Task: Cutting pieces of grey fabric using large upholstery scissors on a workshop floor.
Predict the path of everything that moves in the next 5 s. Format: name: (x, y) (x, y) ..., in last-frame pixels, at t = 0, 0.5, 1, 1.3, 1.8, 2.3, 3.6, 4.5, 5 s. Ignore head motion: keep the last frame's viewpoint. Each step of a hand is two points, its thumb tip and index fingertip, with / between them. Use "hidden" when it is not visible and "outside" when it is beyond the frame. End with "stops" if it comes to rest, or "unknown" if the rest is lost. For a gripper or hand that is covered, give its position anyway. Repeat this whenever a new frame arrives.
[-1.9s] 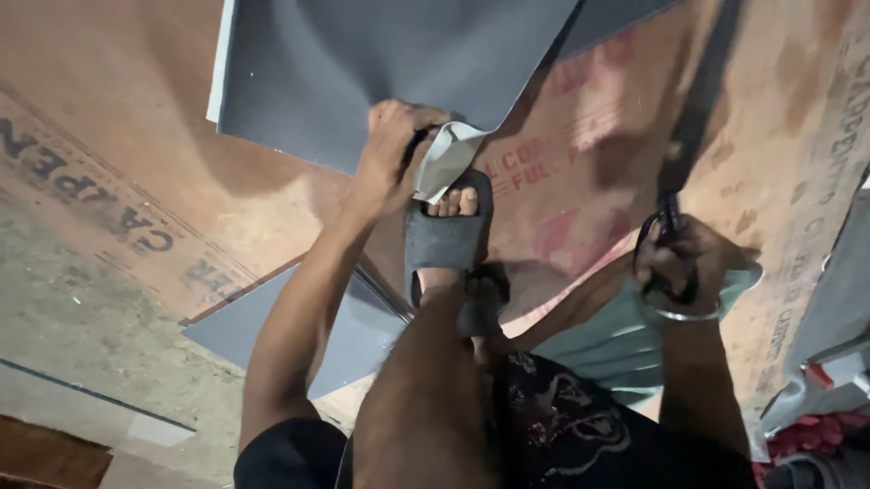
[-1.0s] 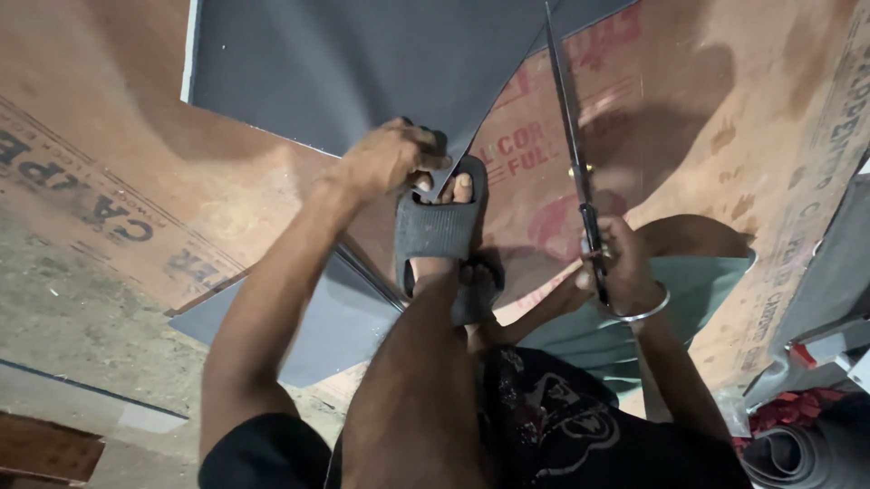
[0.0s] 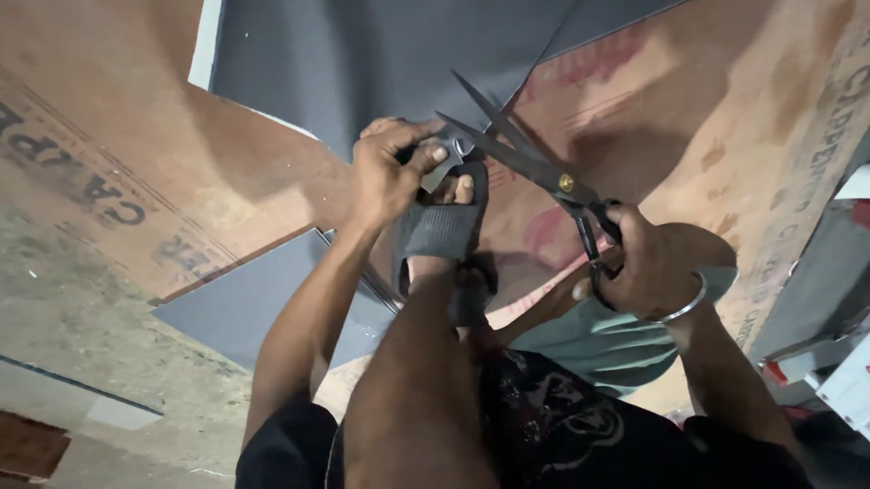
large black upholstery scissors: (560, 183) (532, 179) (519, 175) (554, 171) (554, 140) (580, 130) (535, 95) (722, 103) (748, 87)
dark grey fabric piece with white underlayer: (374, 54) (373, 60) (374, 59) (372, 55) (371, 60) (423, 54) (417, 28) (432, 0) outside
left hand: (438, 147)/(435, 123) (446, 153)/(446, 138) (444, 146)/(405, 128) (398, 124)/(366, 90) (269, 93)/(251, 83) (436, 112)/(435, 67) (429, 92)/(419, 79) (397, 71)/(391, 31) (140, 71)/(101, 42)
right hand: (577, 272)/(604, 212) (563, 262)/(585, 199) (552, 250)/(578, 203) (558, 248)/(584, 226) (571, 233)/(575, 208) (576, 231)/(589, 207) (618, 179)/(627, 123) (623, 134)/(685, 115) unknown

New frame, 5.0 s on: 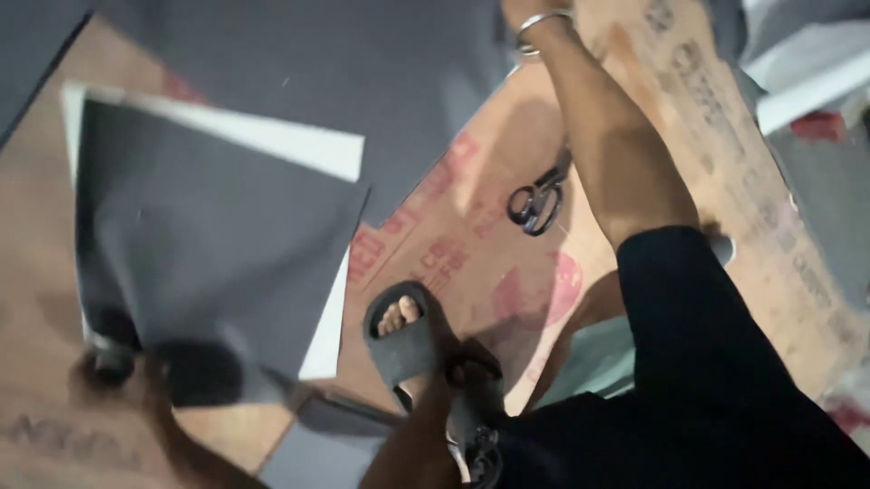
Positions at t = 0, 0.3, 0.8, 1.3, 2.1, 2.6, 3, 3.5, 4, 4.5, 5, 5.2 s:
dark grey fabric piece with white underlayer: (211, 244) (193, 261) (233, 238) (233, 265) (222, 275) (219, 275) (211, 286) (209, 321) (224, 264) (258, 217) (324, 255) (336, 238)
left hand: (140, 361)/(109, 357) (140, 363)/(84, 354) (174, 324)/(92, 335) (115, 410)/(117, 412) (111, 393)/(106, 398) (100, 385)/(75, 397) (130, 381)/(104, 405) (220, 426)/(187, 435) (304, 245)/(242, 237) (279, 308)/(242, 305) (262, 456)/(226, 440) outside

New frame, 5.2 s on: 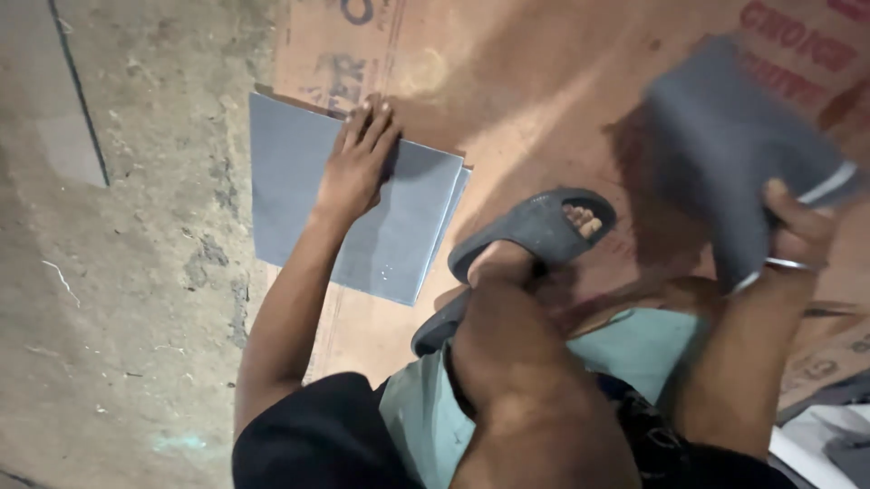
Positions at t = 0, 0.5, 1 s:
dark grey fabric piece with white underlayer: (741, 149) (773, 189) (788, 188)
stack of grey fabric squares: (353, 201) (343, 207) (411, 64)
left hand: (376, 170)/(394, 133) (376, 174)/(397, 162) (405, 33)/(426, 5)
right hand: (770, 186)/(777, 155) (843, 217)/(820, 176) (849, 225)/(848, 193)

